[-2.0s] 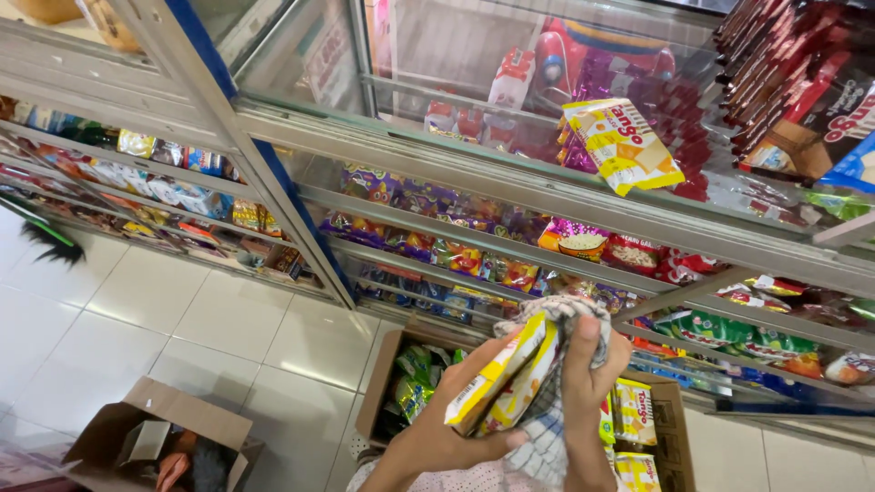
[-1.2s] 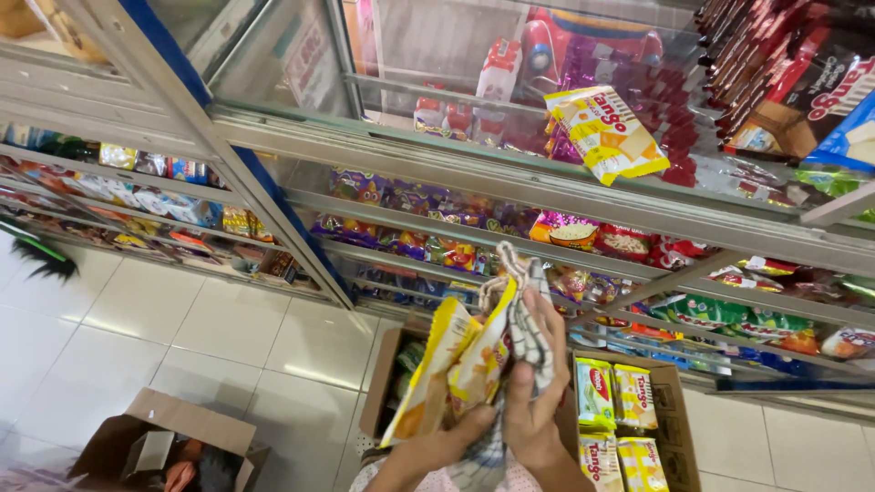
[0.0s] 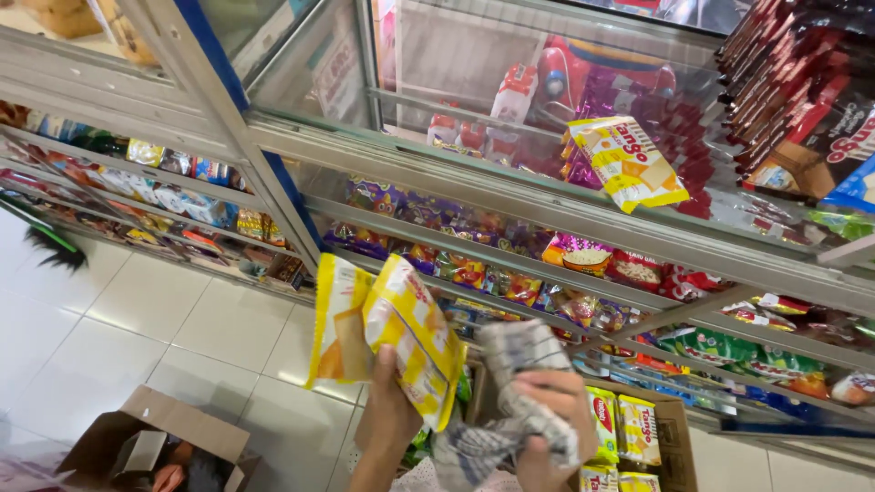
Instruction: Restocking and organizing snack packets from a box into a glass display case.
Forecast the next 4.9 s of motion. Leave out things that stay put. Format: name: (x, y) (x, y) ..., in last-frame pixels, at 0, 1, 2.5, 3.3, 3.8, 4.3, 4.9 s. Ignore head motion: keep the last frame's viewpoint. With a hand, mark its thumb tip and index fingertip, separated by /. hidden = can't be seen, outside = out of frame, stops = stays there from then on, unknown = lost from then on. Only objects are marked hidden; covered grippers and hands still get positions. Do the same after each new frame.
checkered cloth: (513, 403) (520, 381) (657, 251) (634, 325) (629, 380) (610, 440) (618, 353)
yellow Tango cheese wafer packet: (414, 339) (426, 351) (704, 131) (731, 105) stops
yellow Tango cheese wafer packet: (342, 323) (379, 304) (538, 268) (596, 318) (600, 359) (630, 348) (579, 297)
left hand: (391, 353)/(414, 324) (407, 355)/(439, 329) (520, 267)/(546, 260) (578, 325)/(605, 328) (608, 388)/(607, 362) (612, 336)/(607, 313) (632, 349)/(556, 262)
right hand: (515, 451)/(513, 386) (593, 406)/(568, 337) (709, 169)/(746, 173) (585, 362)/(614, 318) (670, 342)/(645, 342) (672, 407)/(627, 341) (599, 365)/(627, 346)

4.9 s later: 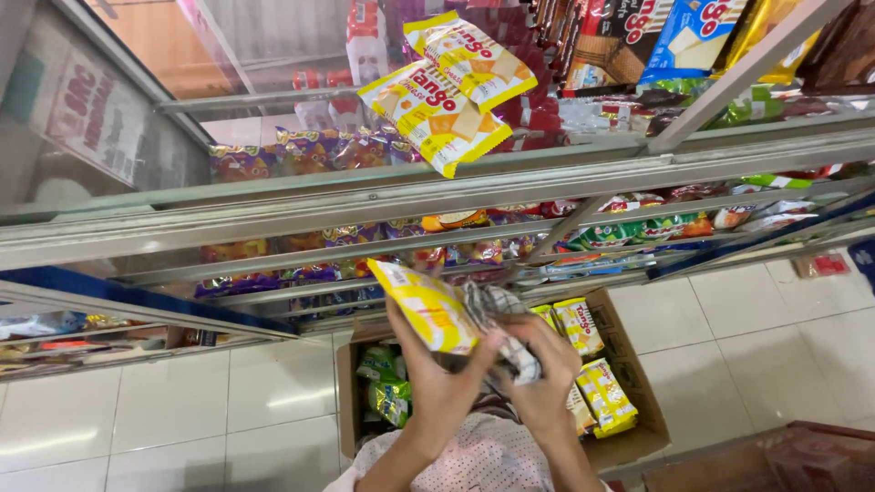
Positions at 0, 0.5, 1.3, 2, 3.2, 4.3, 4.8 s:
checkered cloth: (499, 332) (503, 383) (611, 391) (613, 391) (472, 352) (101, 158) (101, 158)
yellow Tango cheese wafer packet: (425, 309) (441, 315) (473, 77) (484, 62) (484, 62) (484, 62) (493, 37)
left hand: (496, 342)/(392, 277) (448, 351)/(486, 346) (491, 149)/(457, 34) (485, 184)/(444, 92) (407, 388)/(383, 335) (227, 406)/(242, 380) (322, 180)/(305, 144)
right hand: (486, 352)/(504, 323) (499, 443)/(484, 374) (707, 390)/(672, 363) (702, 390)/(679, 378) (531, 367)/(476, 307) (458, 83)/outside (437, 133)/(423, 35)

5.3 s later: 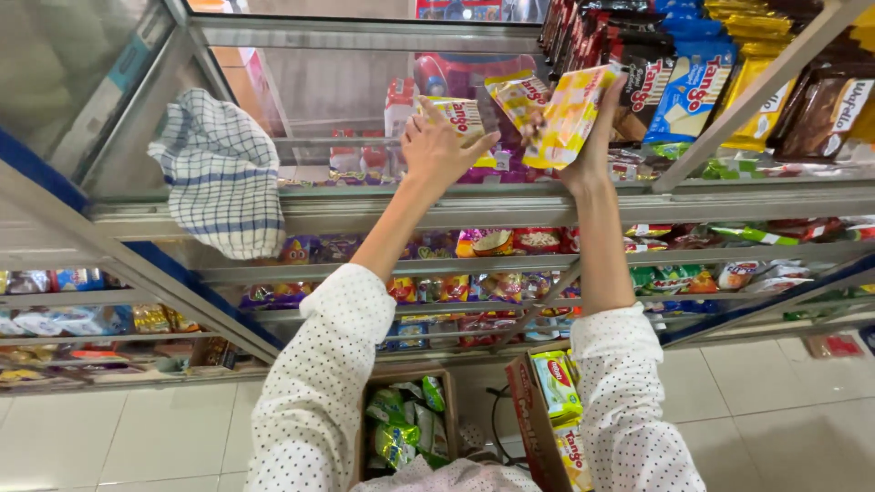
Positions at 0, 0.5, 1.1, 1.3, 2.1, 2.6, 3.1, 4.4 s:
yellow Tango cheese wafer packet: (458, 130) (434, 122) (456, 97) (448, 106) (427, 109) (417, 94) hidden hidden
yellow Tango cheese wafer packet: (517, 98) (517, 98) (517, 98) (517, 98) (502, 76) (430, 77) hidden hidden
yellow Tango cheese wafer packet: (571, 118) (538, 100) (473, 94) (458, 101) (436, 104) (421, 89) hidden hidden
left hand: (497, 141)/(420, 103) (453, 135)/(410, 111) (428, 92)/(424, 76) (449, 112)/(437, 89) (412, 92)/(407, 91) (425, 79)/(411, 79) (484, 12)/(479, 20) (482, 15)/(480, 12)
right hand: (627, 83)/(550, 99) (558, 92)/(533, 83) (498, 95)/(498, 69) (478, 102)/(484, 76) (491, 102)/(546, 64) (412, 132)/(444, 66) (523, 123)/(533, 101) (533, 128)/(550, 130)

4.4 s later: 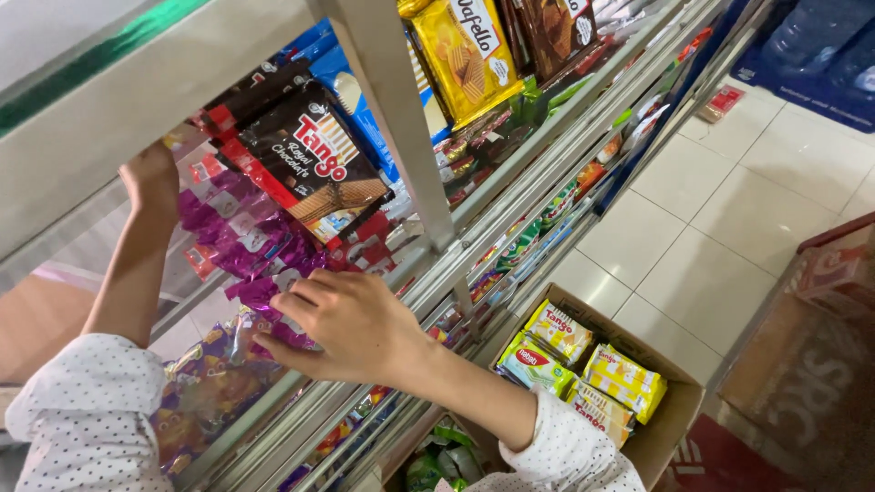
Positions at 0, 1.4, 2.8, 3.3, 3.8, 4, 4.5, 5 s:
yellow Tango cheese wafer packet: (625, 381) (625, 381) (625, 381) (625, 381) (621, 319) (623, 317) (620, 305) (393, 483)
yellow Tango cheese wafer packet: (599, 413) (599, 413) (599, 413) (599, 413) (574, 391) (571, 389) (534, 363) (454, 391)
left hand: (148, 130)/(146, 123) (167, 133)/(153, 119) (412, 406)/(385, 364) (571, 387)/(567, 375) (553, 406)/(569, 377) (561, 400)/(570, 387) (528, 367)/(513, 353) (433, 414)/(430, 392)
right hand: (258, 347)/(290, 308) (281, 330)/(302, 297) (504, 365)/(498, 372) (610, 363)/(623, 343) (603, 374)/(628, 342) (604, 372)/(631, 349) (632, 353)/(637, 347) (506, 375)/(499, 363)

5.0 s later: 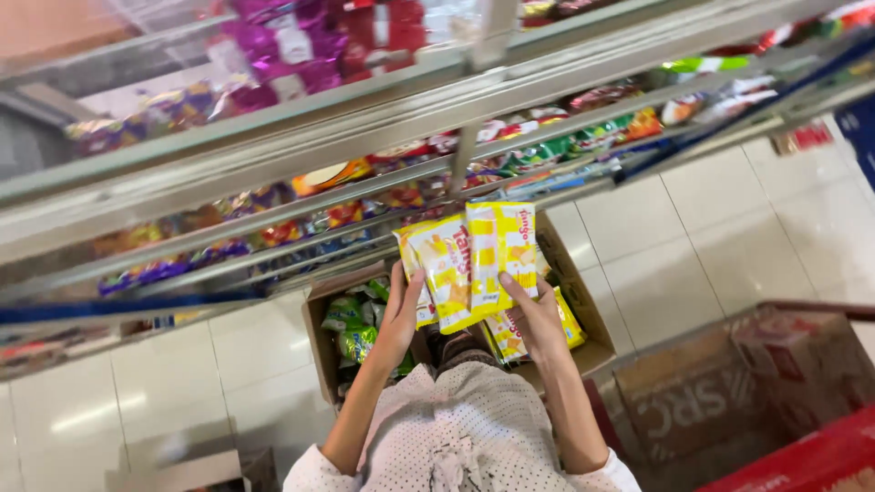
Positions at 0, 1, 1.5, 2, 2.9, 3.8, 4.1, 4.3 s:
checkered cloth: hidden hidden outside outside outside (218, 410) (330, 365) (363, 354)
yellow Tango cheese wafer packet: (502, 254) (364, 334) (123, 388) outside outside outside outside outside
yellow Tango cheese wafer packet: (448, 271) (322, 337) (166, 451) outside outside outside outside outside
yellow Tango cheese wafer packet: (413, 271) (348, 277) (341, 359) (264, 416) hidden hidden (202, 404) (196, 399)
left hand: (420, 279)/(424, 262) (354, 292)/(349, 266) (345, 355)/(343, 301) (236, 396)/(271, 350) (84, 487)/(102, 453) (253, 416)/(216, 364) (251, 409)/(232, 371) (249, 399)/(228, 363)
right hand: (505, 282)/(501, 270) (484, 277)/(491, 252) (412, 276)/(406, 240) (317, 353)/(262, 366) outside (149, 442)/(155, 362) (297, 332)/(313, 308) (329, 378)/(355, 331)

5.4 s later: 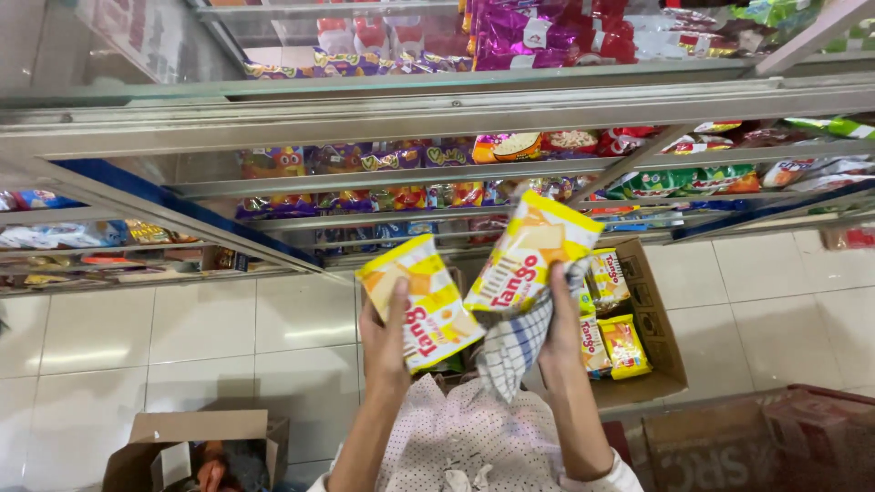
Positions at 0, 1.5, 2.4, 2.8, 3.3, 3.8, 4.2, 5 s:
checkered cloth: (526, 335) (500, 321) (448, 274) (474, 259) (479, 337) (553, 266) (436, 334) (489, 303)
yellow Tango cheese wafer packet: (533, 254) (440, 259) (415, 236) (404, 251) (365, 254) (350, 260) (397, 234) (407, 262)
yellow Tango cheese wafer packet: (421, 303) (446, 322) (407, 264) (426, 296) (444, 302) (509, 259) (439, 285) (437, 292)
yellow Tango cheese wafer packet: hidden hidden hidden hidden (393, 286) (410, 298) (437, 249) (448, 343)
left hand: (399, 290)/(403, 275) (424, 308)/(427, 289) (419, 288)/(426, 258) (423, 295)/(408, 261) (419, 291)/(392, 270) (359, 286)/(368, 270) (399, 301)/(430, 280) (405, 294)/(419, 278)
right hand: (551, 273)/(539, 256) (484, 292)/(487, 284) (422, 319)/(433, 264) (447, 265)/(465, 222) (482, 288)/(477, 265) (516, 290)/(531, 273) (429, 359)/(401, 318) (463, 295)/(470, 243)

